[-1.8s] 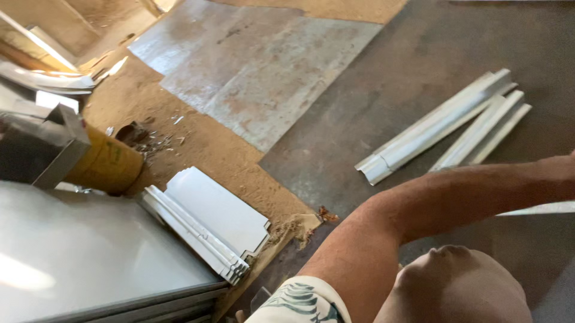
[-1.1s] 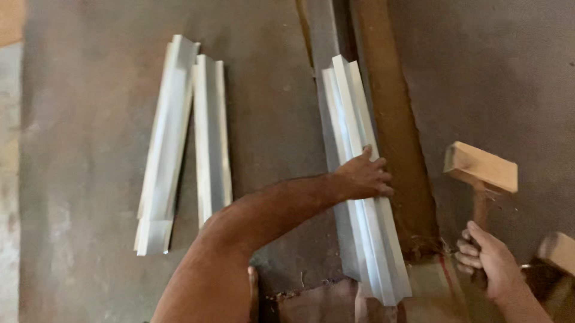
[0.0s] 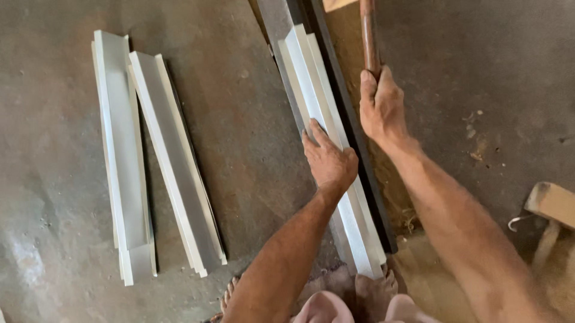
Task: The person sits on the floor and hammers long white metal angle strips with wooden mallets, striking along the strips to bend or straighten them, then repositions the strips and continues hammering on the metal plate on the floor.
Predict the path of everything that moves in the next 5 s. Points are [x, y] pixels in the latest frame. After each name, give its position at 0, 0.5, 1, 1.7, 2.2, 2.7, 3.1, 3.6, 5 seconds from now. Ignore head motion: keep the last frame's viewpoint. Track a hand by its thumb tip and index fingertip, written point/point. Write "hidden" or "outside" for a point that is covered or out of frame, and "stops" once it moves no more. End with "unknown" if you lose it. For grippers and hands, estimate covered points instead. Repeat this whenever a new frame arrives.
wooden mallet: [367, 13] [523, 214] [426, 193] [444, 195] [445, 230] [440, 216] [448, 205] [418, 226] [376, 165]
white metal angle strip: [332, 151] [321, 123] [321, 120] [175, 158] stops
white metal angle strip: [120, 142] [120, 142] [120, 142] [120, 142] [127, 159] [96, 164] [296, 152] [329, 150] [331, 151]
left hand: [345, 153]/[309, 122] [325, 95]/[292, 70] [337, 119]/[293, 103] [186, 178]/[162, 169] [151, 201]/[103, 172] [111, 196]/[76, 165] [312, 174]/[272, 148] [338, 154]/[298, 133] [353, 193]/[314, 165]
right hand: [362, 79]/[362, 86] [433, 231]/[434, 227] [430, 250]/[432, 256] [427, 235]/[428, 235] [431, 243]/[433, 244] [432, 243]/[432, 244] [442, 244]/[433, 244] [424, 281]/[417, 284] [395, 219]/[392, 214]

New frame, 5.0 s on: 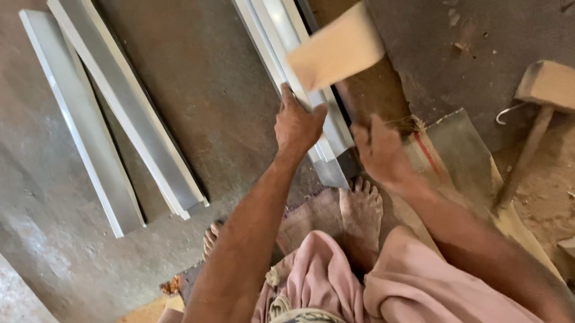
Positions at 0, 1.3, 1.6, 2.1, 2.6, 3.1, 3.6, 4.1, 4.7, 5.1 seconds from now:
wooden mallet: [341, 65] outside outside outside outside [481, 46] [419, 46] outside outside outside
white metal angle strip: [292, 63] [281, 41] [280, 45] [277, 38] [281, 35] [248, 22] [292, 63] stops
left hand: [325, 109]/[279, 86] [291, 28]/[237, 21] [285, 29]/[237, 19] [285, 29]/[236, 19] [288, 25]/[235, 14] [219, 35]/outside [282, 70]/[316, 37] [304, 60]/[254, 37] stops
right hand: [368, 124]/[368, 122] outside outside outside outside [425, 108]/[423, 116] [411, 108]/[405, 123] outside outside [363, 4]/[351, 36]

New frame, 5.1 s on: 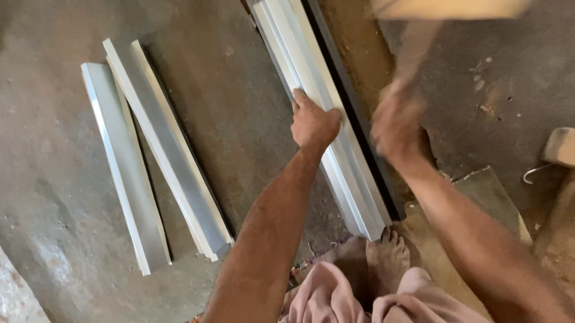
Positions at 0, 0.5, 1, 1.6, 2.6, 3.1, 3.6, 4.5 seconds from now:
wooden mallet: [429, 16] [434, 27] [523, 71] [415, 111] [550, 205] [420, 210] [521, 187] outside
left hand: [334, 113]/[290, 90] [343, 119]/[293, 98] [366, 187]/[320, 158] [361, 172]/[310, 145] [320, 107]/[291, 85] [324, 101]/[284, 73] unknown
right hand: [400, 82]/[387, 106] [428, 103]/[413, 129] [443, 138]/[430, 155] [422, 175]/[418, 191] [479, 243]/[461, 254] [453, 250]/[456, 259] [495, 231]/[487, 249] [423, 53]/[418, 55]

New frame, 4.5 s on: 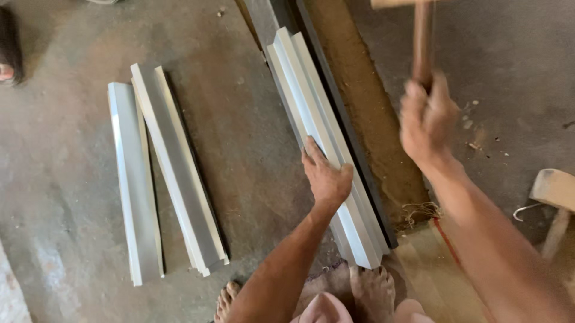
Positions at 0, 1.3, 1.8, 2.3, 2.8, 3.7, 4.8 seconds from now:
wooden mallet: [423, 11] [357, 11] [451, 213] [433, 183] [447, 197] [469, 197] [498, 215]
white metal angle strip: [328, 151] [317, 129] [328, 127] [228, 141] [188, 158] [174, 163] [174, 163]
white metal angle strip: [136, 184] [136, 184] [136, 184] [136, 184] [136, 184] [67, 208] [336, 176]
left hand: [345, 165]/[305, 136] [336, 135]/[293, 107] [321, 98]/[287, 77] [228, 130]/[202, 104] [192, 161]/[159, 149] [157, 173]/[112, 146] [328, 131]/[305, 127]
right hand: [412, 92]/[409, 93] [371, 82]/[377, 87] [444, 272]/[454, 266] [418, 215]/[420, 221] [424, 219]/[422, 228] [451, 232]/[442, 244] [442, 264]/[430, 272]

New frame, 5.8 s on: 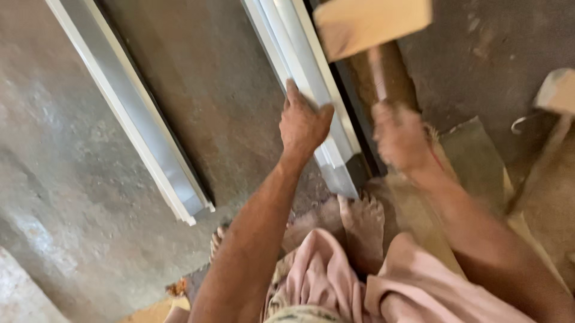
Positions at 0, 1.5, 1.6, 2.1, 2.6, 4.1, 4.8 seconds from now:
wooden mallet: [373, 38] outside outside outside outside outside outside
white metal angle strip: [301, 67] [286, 49] [286, 44] [289, 44] [289, 39] [297, 56] [294, 52]
left hand: [329, 108]/[284, 82] [300, 44]/[251, 22] [301, 42]/[252, 22] [302, 44]/[253, 22] [299, 17]/[249, 15] [307, 53]/[262, 30] [309, 50]/[263, 27]
right hand: [386, 106]/[380, 121] outside outside outside [363, 12]/[355, 32] outside outside/[352, 25]

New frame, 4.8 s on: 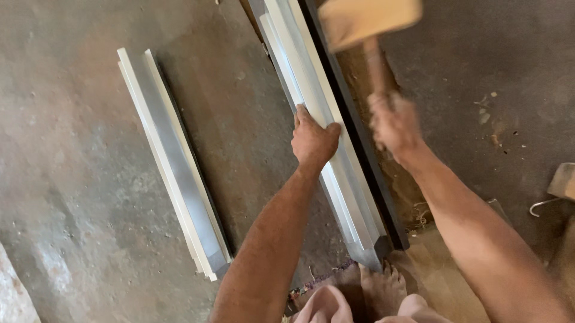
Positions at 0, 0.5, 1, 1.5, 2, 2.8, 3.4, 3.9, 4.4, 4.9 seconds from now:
wooden mallet: [370, 30] [449, 53] [384, 119] [520, 108] [573, 213] [438, 230] [479, 226] [486, 198] [454, 22] [335, 19]
white metal angle strip: [322, 127] [321, 129] [324, 128] [325, 128] [328, 146] [326, 146] [315, 153] [329, 155] [333, 151] [331, 150]
left hand: [336, 127]/[296, 105] [333, 125]/[294, 105] [363, 202]/[320, 171] [354, 166]/[307, 143] [327, 123]/[298, 107] [324, 118]/[306, 104] [290, 147]/[323, 126] [326, 150]/[313, 116] [347, 156]/[307, 125] [344, 147]/[302, 119]
right hand: [378, 95]/[375, 112] [398, 122]/[392, 130] [390, 173]/[399, 177] [455, 183]/[448, 193] [492, 231]/[477, 245] [447, 301]/[449, 302] [455, 277]/[453, 284] [478, 253]/[471, 265] [413, 75]/[406, 77] [367, 91]/[372, 98]

